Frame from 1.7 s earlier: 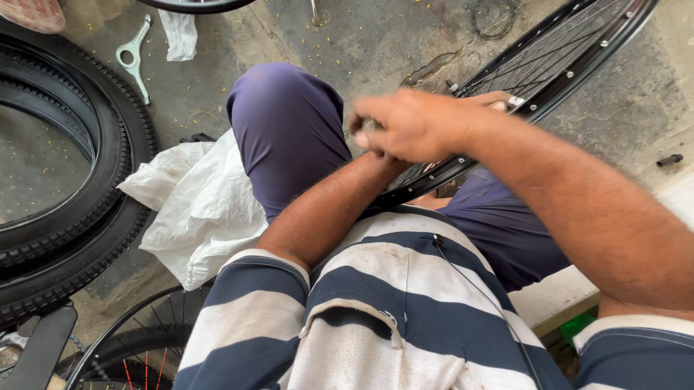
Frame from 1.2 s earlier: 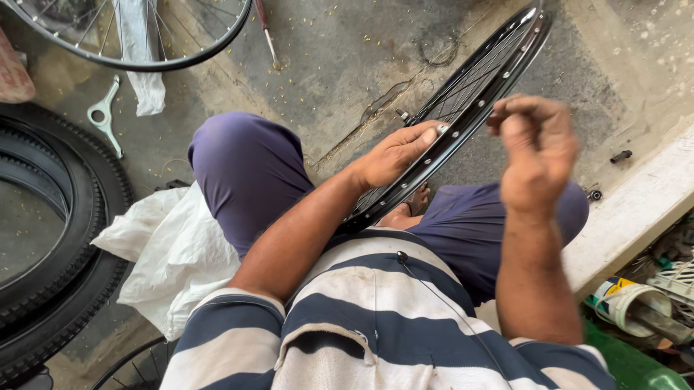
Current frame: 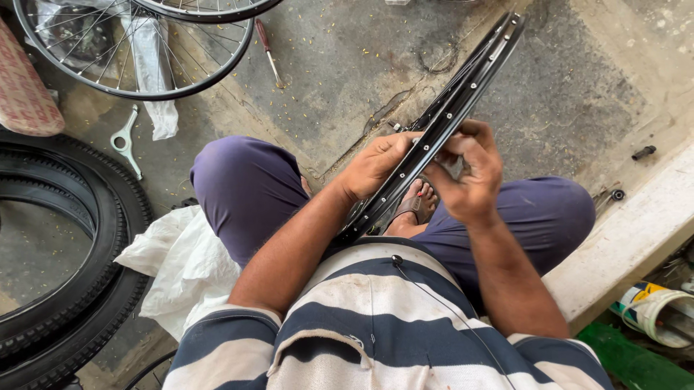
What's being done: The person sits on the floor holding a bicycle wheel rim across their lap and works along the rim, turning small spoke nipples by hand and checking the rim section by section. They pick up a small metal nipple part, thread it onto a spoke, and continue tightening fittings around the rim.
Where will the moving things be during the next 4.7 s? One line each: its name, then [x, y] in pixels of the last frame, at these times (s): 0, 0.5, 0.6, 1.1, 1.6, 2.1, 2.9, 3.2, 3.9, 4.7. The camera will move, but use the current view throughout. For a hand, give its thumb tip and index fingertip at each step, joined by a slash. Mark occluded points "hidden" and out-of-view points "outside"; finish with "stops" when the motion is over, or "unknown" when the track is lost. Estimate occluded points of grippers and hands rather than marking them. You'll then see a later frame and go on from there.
black spoked bicycle wheel: [436, 127] [427, 127] [426, 128] [440, 130] [443, 130] [436, 133] [419, 123] [412, 118] stops
small metal spoke key: [455, 166] [442, 153] [437, 157] [451, 165] [449, 160] [438, 162] [429, 140] [426, 133] hidden hidden
left hand: [409, 130]/[442, 138] [384, 109]/[441, 131] [381, 105]/[440, 138] [415, 147]/[442, 148] [418, 140]/[442, 144] [383, 134]/[423, 125] [418, 190]/[383, 98] [413, 178]/[385, 92] [411, 178]/[380, 93] [413, 179]/[379, 95]
right hand: [424, 155]/[436, 142] [412, 158]/[417, 130] [400, 144]/[421, 134] [420, 154]/[430, 135] [419, 167]/[417, 136] [403, 145]/[436, 151] [419, 140]/[409, 113] [404, 140]/[405, 116] [411, 120]/[394, 108] [408, 127]/[411, 106]

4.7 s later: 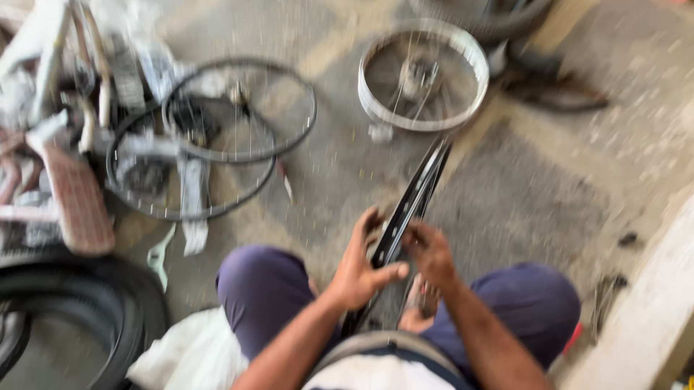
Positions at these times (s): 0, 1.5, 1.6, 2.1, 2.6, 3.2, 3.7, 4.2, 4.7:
black spoked bicycle wheel: [401, 222] [413, 223] [410, 225] [417, 229] stops
small metal spoke key: hidden [434, 230] [436, 234] hidden hidden hidden [420, 244] [425, 243] [431, 242]
left hand: [407, 273]/[372, 208] [401, 291]/[395, 252] [399, 299]/[394, 261] [403, 305]/[397, 269] [423, 287]/[396, 217] [415, 289]/[383, 219] [414, 288]/[383, 218] [419, 286]/[384, 218] [420, 283]/[385, 219]
right hand: [400, 231]/[400, 215] [432, 240]/[441, 226] [433, 243]/[440, 229] [447, 223]/[431, 214] [424, 247]/[437, 237] [408, 230]/[418, 215] [419, 242]/[408, 220] [398, 227]/[403, 213] [400, 228]/[426, 234]

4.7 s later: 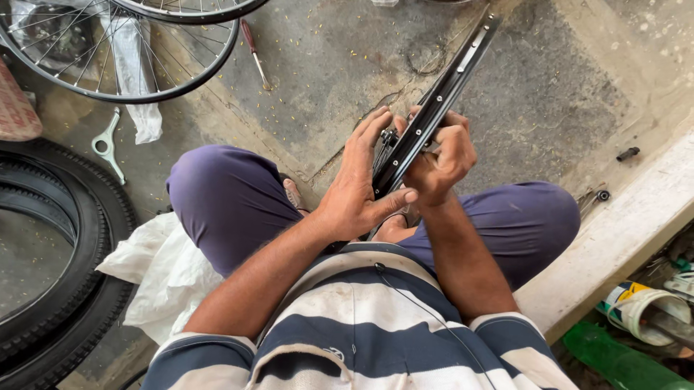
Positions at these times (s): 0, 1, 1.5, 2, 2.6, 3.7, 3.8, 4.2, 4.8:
right hand: [397, 126]/[426, 136] [393, 133]/[394, 105] [401, 141]/[405, 124] [417, 148]/[422, 138] [407, 149]/[413, 117] [414, 135]/[425, 129] [421, 143]/[423, 128] [422, 127]/[404, 114] [411, 142]/[404, 121]

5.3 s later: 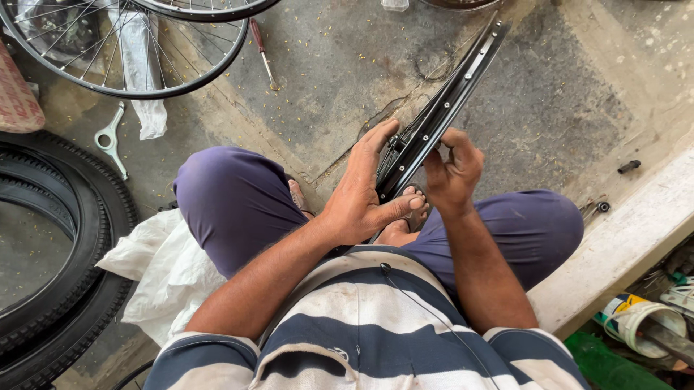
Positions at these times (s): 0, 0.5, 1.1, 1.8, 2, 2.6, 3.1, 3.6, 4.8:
black spoked bicycle wheel: [423, 135] [421, 135] [423, 138] [423, 140] [425, 138] [421, 139] [415, 132] [424, 138] [422, 150]
left hand: [417, 204]/[390, 123] [415, 204]/[386, 123] [416, 203]/[389, 124] [417, 205]/[392, 126] [417, 206]/[391, 126] [413, 202]/[386, 123] [427, 180]/[416, 100] [389, 224]/[389, 176] [418, 208]/[400, 129]
right hand: [424, 143]/[430, 134] [414, 150]/[419, 122] [437, 138]/[423, 124] [405, 140]/[438, 143] [422, 145]/[433, 135] [415, 148]/[421, 125] [431, 128]/[432, 118] [431, 147]/[435, 136] [427, 143]/[424, 125]

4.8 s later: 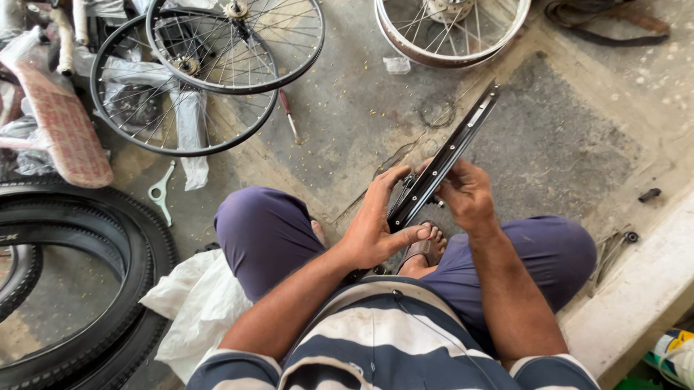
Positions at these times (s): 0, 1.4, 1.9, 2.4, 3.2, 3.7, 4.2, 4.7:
left hand: [428, 235]/[405, 165] [430, 222]/[406, 157] [437, 228]/[413, 161] [430, 244]/[402, 174] [431, 248]/[404, 177] [437, 248]/[410, 175] [437, 216]/[434, 142] [414, 242]/[402, 178]
right hand: [432, 178]/[428, 163] [454, 157]/[446, 149] [427, 162]/[461, 165] [440, 185]/[430, 169] [449, 190]/[432, 170] [419, 187]/[441, 185] [453, 187]/[457, 172] [442, 175]/[429, 165]

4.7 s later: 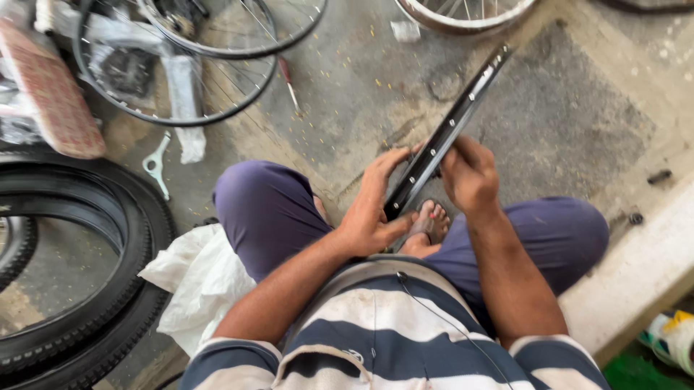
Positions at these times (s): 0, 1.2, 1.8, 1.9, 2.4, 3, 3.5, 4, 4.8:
small metal spoke key: hidden hidden [454, 158] [454, 163] [437, 165] [445, 163] [455, 163] hidden hidden
left hand: [414, 217]/[404, 151] [435, 189]/[413, 115] [443, 194]/[417, 119] [444, 196]/[419, 120] [435, 196]/[405, 121] [440, 196]/[414, 122] [443, 200]/[417, 123] [443, 200]/[415, 122] [445, 211]/[414, 129]
right hand: [445, 149]/[432, 138] [422, 136]/[436, 125] [432, 148]/[443, 126] [434, 150]/[453, 131] [429, 161]/[416, 139] [443, 157]/[445, 141] [433, 155]/[451, 133] [414, 143]/[416, 122] [446, 160]/[445, 150]

